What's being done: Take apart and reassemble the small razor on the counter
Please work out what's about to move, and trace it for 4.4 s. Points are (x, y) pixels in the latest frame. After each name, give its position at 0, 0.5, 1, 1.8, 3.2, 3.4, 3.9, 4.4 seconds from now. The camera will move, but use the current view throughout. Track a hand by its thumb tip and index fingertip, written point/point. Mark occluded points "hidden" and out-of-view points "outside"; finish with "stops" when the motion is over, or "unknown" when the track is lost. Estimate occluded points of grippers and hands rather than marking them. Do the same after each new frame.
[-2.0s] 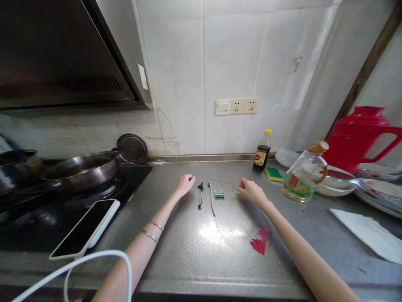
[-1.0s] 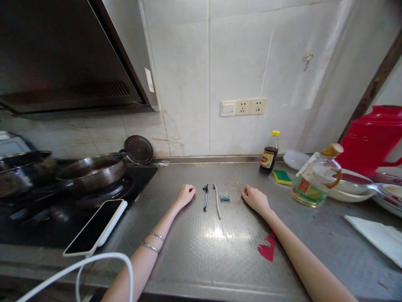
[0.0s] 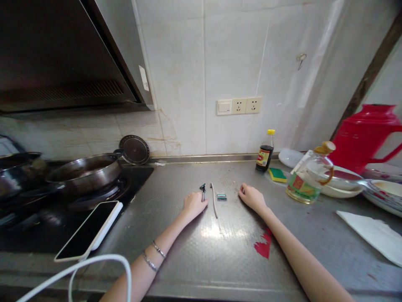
black and silver razor handle: (203, 195) (203, 193) (211, 188) (222, 197) (209, 205) stops
green razor blade cartridge: (202, 186) (203, 184) (215, 175) (220, 182) (206, 193) (206, 193) (207, 194) (198, 195)
left hand: (206, 200)/(202, 203) (204, 198)/(202, 202) (212, 190)/(212, 198) (208, 184)/(208, 195) (185, 178)/(188, 182) stops
right hand: (241, 191)/(242, 193) (241, 188)/(241, 189) (222, 187)/(219, 187) (221, 184)/(217, 189) (207, 193)/(209, 198) stops

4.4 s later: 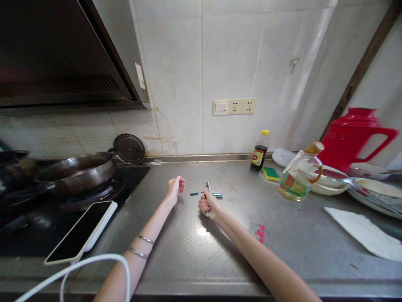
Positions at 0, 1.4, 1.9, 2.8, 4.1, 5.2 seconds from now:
black and silver razor handle: (206, 205) (209, 185) (205, 180) (206, 182) (201, 183) (200, 185)
white toothbrush: (209, 190) (209, 190) (209, 190) (211, 194) (222, 175) (219, 178)
left hand: (182, 178)/(184, 182) (211, 190)/(210, 188) (206, 186)/(205, 185) (207, 187)/(207, 187) (202, 188)/(204, 185) (202, 188)/(204, 185)
right hand: (203, 192)/(205, 197) (208, 182)/(209, 179) (220, 192)/(222, 196) (213, 196)/(215, 199) (228, 179)/(223, 175) (225, 181)/(221, 178)

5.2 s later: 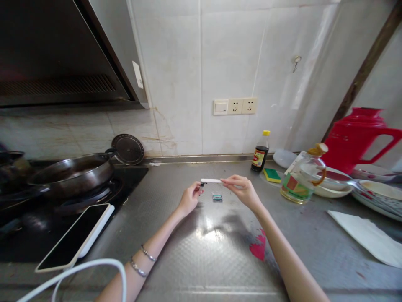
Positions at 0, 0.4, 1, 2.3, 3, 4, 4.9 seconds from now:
black and silver razor handle: (200, 188) (201, 187) (202, 188) (204, 188) (207, 192) stops
white toothbrush: (219, 181) (223, 181) (220, 183) (222, 182) (224, 176) (229, 178) (230, 177)
left hand: (202, 191)/(204, 187) (202, 192)/(204, 189) (203, 193)/(206, 189) (205, 194)/(206, 188) (212, 196)/(209, 193) stops
right hand: (225, 184)/(221, 181) (227, 185)/(223, 181) (226, 187)/(221, 183) (228, 186)/(224, 182) (229, 181)/(225, 177) (233, 182)/(229, 177) (234, 181)/(230, 177)

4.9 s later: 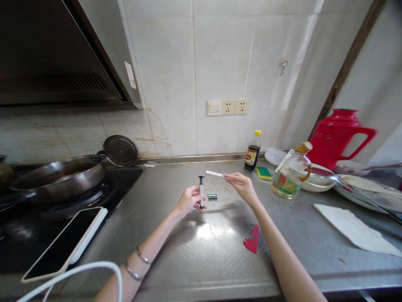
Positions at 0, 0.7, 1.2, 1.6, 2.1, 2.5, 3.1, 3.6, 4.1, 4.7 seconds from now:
white toothbrush: (223, 175) (222, 177) (238, 171) (222, 199) (216, 198) (215, 199) (214, 195) (214, 201) (213, 203) (215, 200)
right hand: (227, 180)/(223, 175) (225, 182)/(222, 177) (239, 174)/(234, 168) (222, 204)/(219, 203) (216, 200)/(212, 203) (214, 201)/(211, 204) (214, 198)/(210, 201) (213, 202)/(210, 206) (213, 204)/(210, 208) (214, 201)/(211, 205)

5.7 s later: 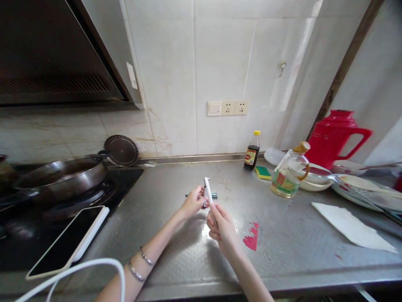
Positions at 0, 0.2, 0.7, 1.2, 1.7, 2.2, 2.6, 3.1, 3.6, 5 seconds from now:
white toothbrush: (211, 201) (211, 200) (209, 206) (218, 202) (215, 207) (215, 207) (215, 203) (220, 206) (213, 209) (221, 205)
left hand: (209, 198)/(207, 195) (209, 199)/(207, 194) (209, 198)/(207, 195) (203, 194)/(206, 193) stops
right hand: (211, 203)/(208, 208) (211, 201)/(209, 207) (210, 207)/(206, 211) (220, 213)/(218, 198) (220, 218)/(217, 203) (220, 216)/(216, 201) (220, 215)/(216, 200) (223, 217)/(220, 203) (219, 219)/(214, 204) (224, 217)/(221, 203)

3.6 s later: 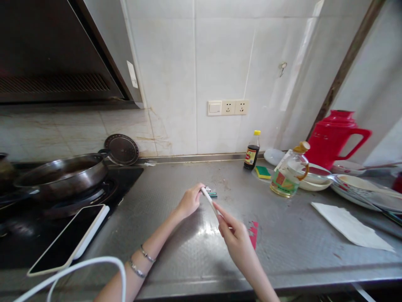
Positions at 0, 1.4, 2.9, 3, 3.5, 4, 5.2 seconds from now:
white toothbrush: (214, 207) (221, 204) (222, 193) (223, 185) (211, 173) (213, 181) (212, 184)
right hand: (220, 217)/(214, 203) (224, 215)/(221, 202) (225, 206)/(223, 191) (227, 197)/(224, 184) (212, 177)/(208, 172) (215, 182)/(211, 181) (215, 185)/(210, 184)

